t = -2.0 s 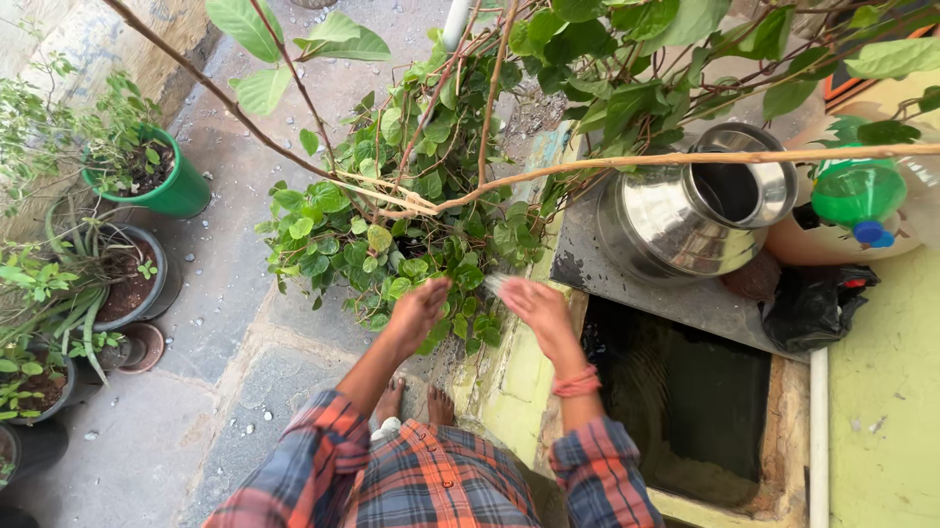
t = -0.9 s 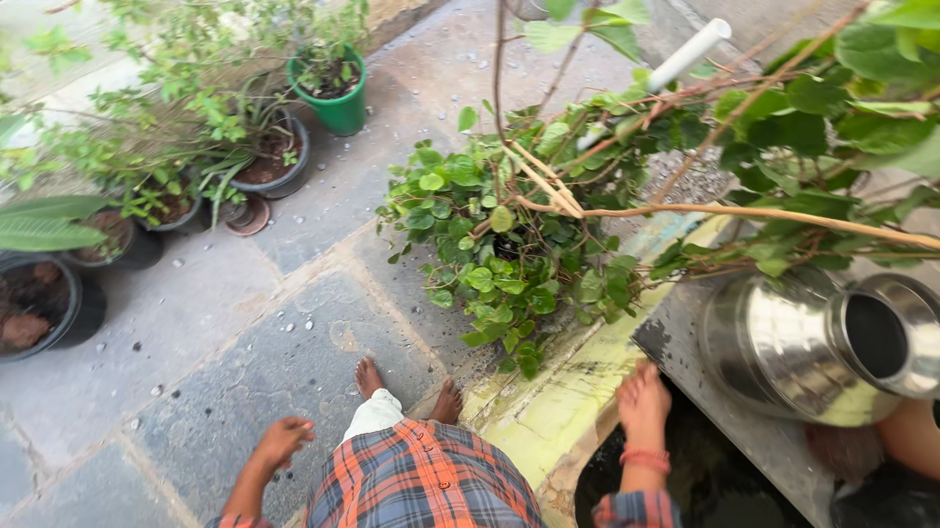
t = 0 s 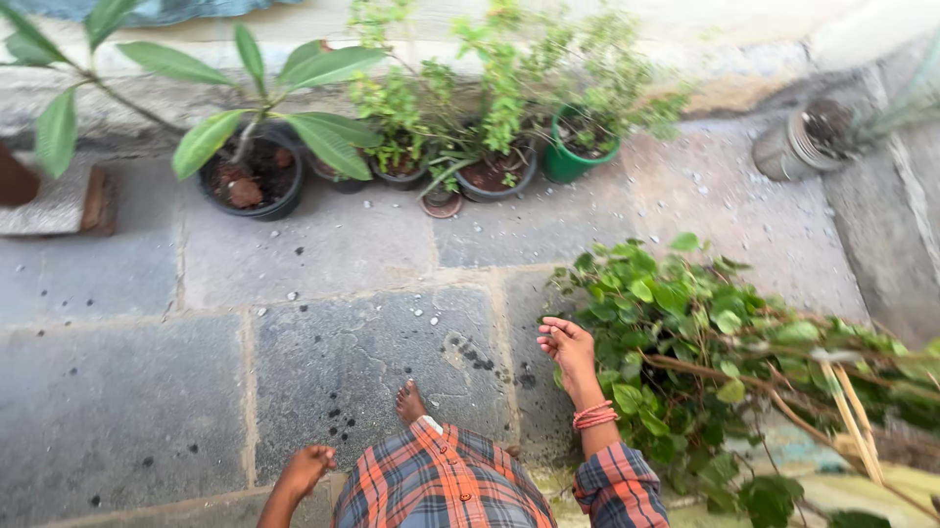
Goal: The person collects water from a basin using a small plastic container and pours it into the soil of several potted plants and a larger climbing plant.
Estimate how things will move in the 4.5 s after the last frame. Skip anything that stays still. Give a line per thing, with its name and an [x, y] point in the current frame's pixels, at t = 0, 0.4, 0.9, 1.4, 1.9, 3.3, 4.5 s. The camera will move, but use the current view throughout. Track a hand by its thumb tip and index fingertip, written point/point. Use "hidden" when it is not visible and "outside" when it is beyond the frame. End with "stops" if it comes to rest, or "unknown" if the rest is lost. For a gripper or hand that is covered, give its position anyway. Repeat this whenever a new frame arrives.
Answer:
left hand: [338, 440]/[338, 441] [294, 408]/[301, 405] [248, 360]/[260, 353] [45, 317]/[77, 283] outside outside outside
right hand: [553, 326]/[545, 319] [450, 260]/[440, 258] [319, 199]/[312, 202] [80, 293]/[44, 297] [35, 242]/[36, 250] outside outside

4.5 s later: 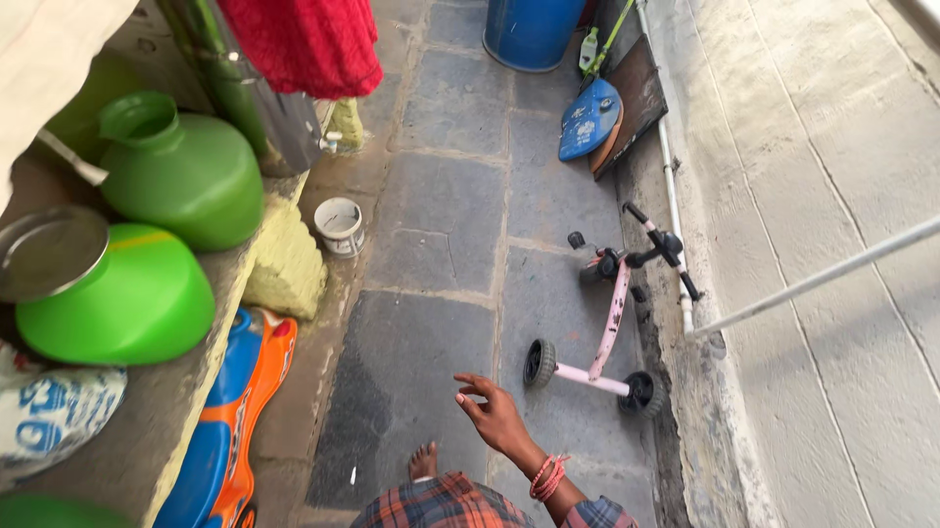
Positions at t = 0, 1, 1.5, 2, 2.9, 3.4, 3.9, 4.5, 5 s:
small white and pink plastic container: hidden [199, 102] [203, 119] [206, 131] [265, 85] outside [289, 0] [352, 40] [457, 58]
left hand: [383, 480]/[378, 474] [283, 282]/[287, 281] [230, 239]/[224, 238] [237, 225]/[233, 222] [265, 197]/[268, 191] [261, 167]/[255, 164] [319, 228]/[309, 230] [401, 211]/[386, 228] [482, 258]/[463, 285]
right hand: [458, 393]/[456, 373] [361, 265]/[351, 263] [348, 235]/[340, 229] [342, 194]/[336, 187] [306, 186]/[297, 166] [309, 179]/[313, 173] [354, 175]/[313, 148] [424, 172]/[356, 180] [475, 221]/[409, 249]

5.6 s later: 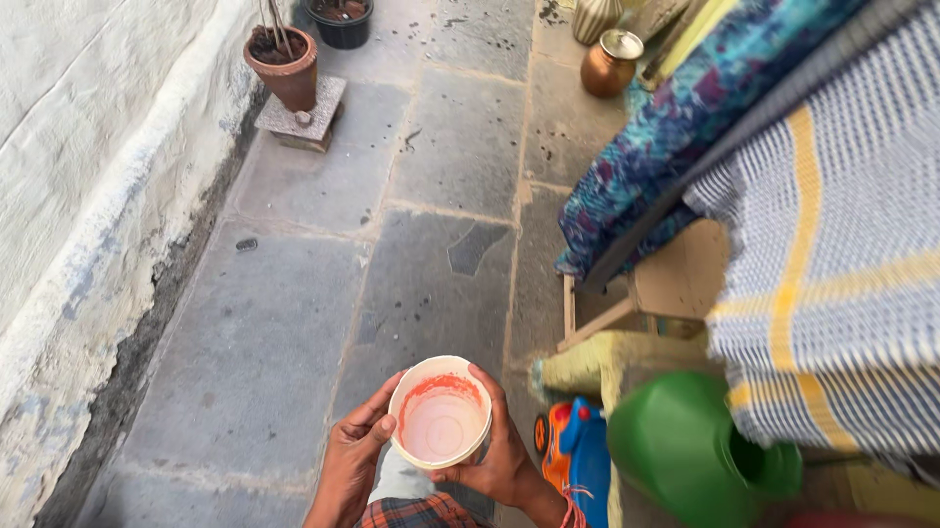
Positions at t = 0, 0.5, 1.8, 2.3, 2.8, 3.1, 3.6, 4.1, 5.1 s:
small white and pink plastic container: [439, 414] [373, 202] outside outside outside outside outside outside outside
left hand: [395, 413]/[400, 379] [339, 192]/[352, 184] outside outside outside outside outside outside outside
right hand: [431, 480]/[474, 369] [352, 240]/[403, 175] outside outside outside outside outside outside outside

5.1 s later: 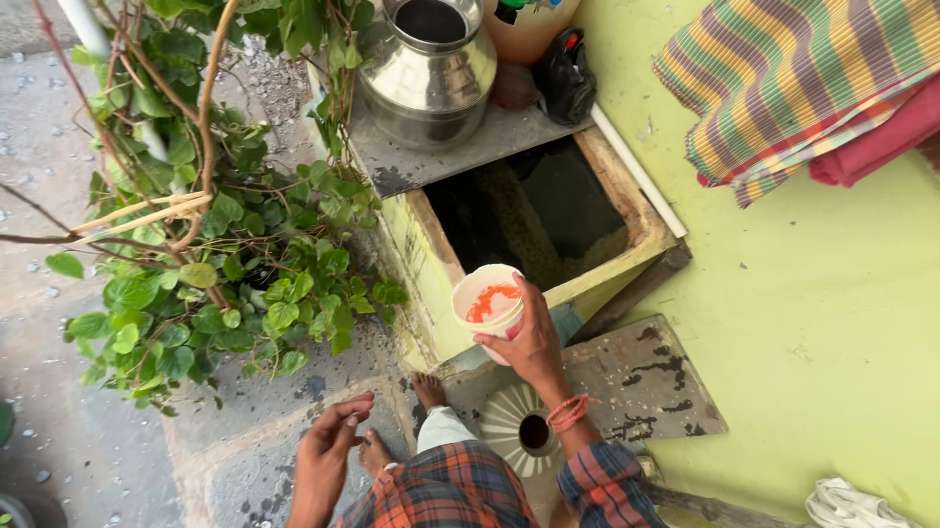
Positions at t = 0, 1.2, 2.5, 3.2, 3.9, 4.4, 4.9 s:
small white and pink plastic container: [492, 308] [523, 264] [506, 264] [505, 273] stops
left hand: [353, 419]/[368, 407] [368, 384]/[386, 377] [379, 390]/[395, 383] [376, 396]/[391, 388] [380, 397]/[396, 389] stops
right hand: [476, 340]/[518, 274] [511, 291]/[501, 243] [497, 286]/[510, 247] [496, 289]/[509, 270] [500, 291]/[515, 288] stops

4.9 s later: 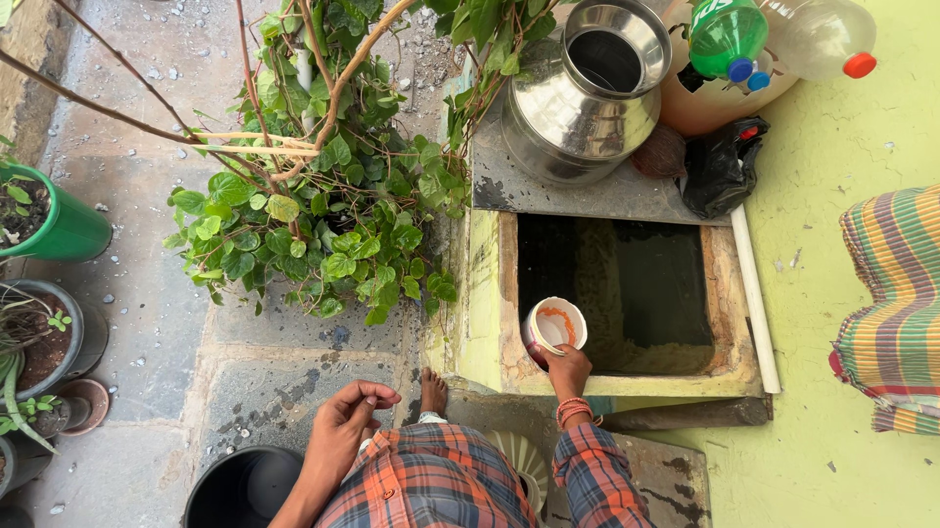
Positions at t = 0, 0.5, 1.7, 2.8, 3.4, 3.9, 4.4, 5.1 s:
left hand: [371, 396]/[389, 397] [374, 398]/[392, 397] [379, 398]/[397, 400] [399, 393]/[416, 397] [424, 387]/[438, 393] [498, 332]/[503, 315] [510, 326]/[509, 296] [507, 331]/[517, 296]
right hand: [540, 348]/[551, 351] [548, 342]/[561, 345] [536, 357]/[549, 355] [529, 364]/[547, 354] [541, 360]/[560, 349] [550, 351]/[582, 332] [551, 349]/[584, 330] [526, 356]/[581, 323]

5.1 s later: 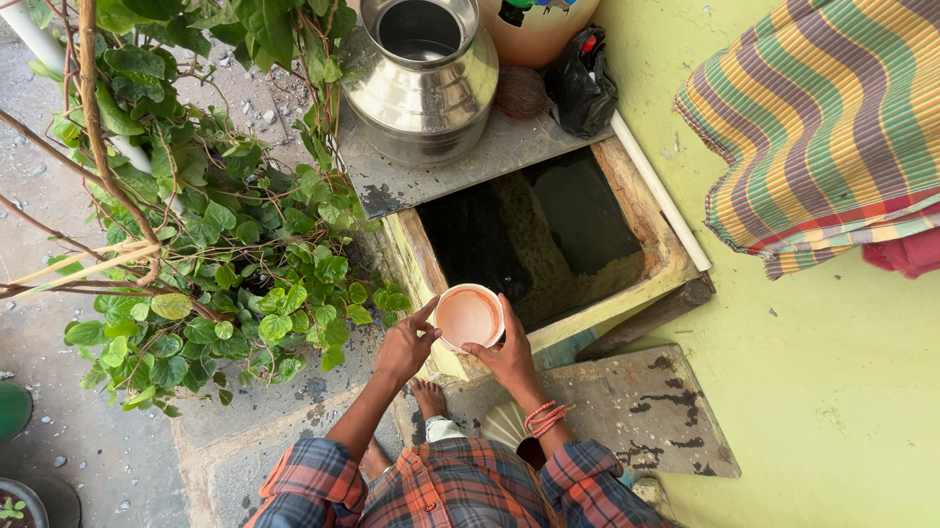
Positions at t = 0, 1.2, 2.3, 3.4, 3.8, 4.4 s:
small white and pink plastic container: [468, 318] [464, 323] [406, 363] [278, 460] [276, 455] [269, 461]
left hand: [438, 331]/[435, 294] [351, 429]/[356, 420] [321, 441]/[329, 427] [240, 482]/[246, 447] [239, 482]/[252, 453] [244, 486]/[252, 461]
right hand: [464, 346]/[502, 294] [482, 333]/[482, 319] [432, 373]/[426, 347] [307, 465]/[299, 418] [290, 472]/[304, 412] [291, 500]/[265, 477]

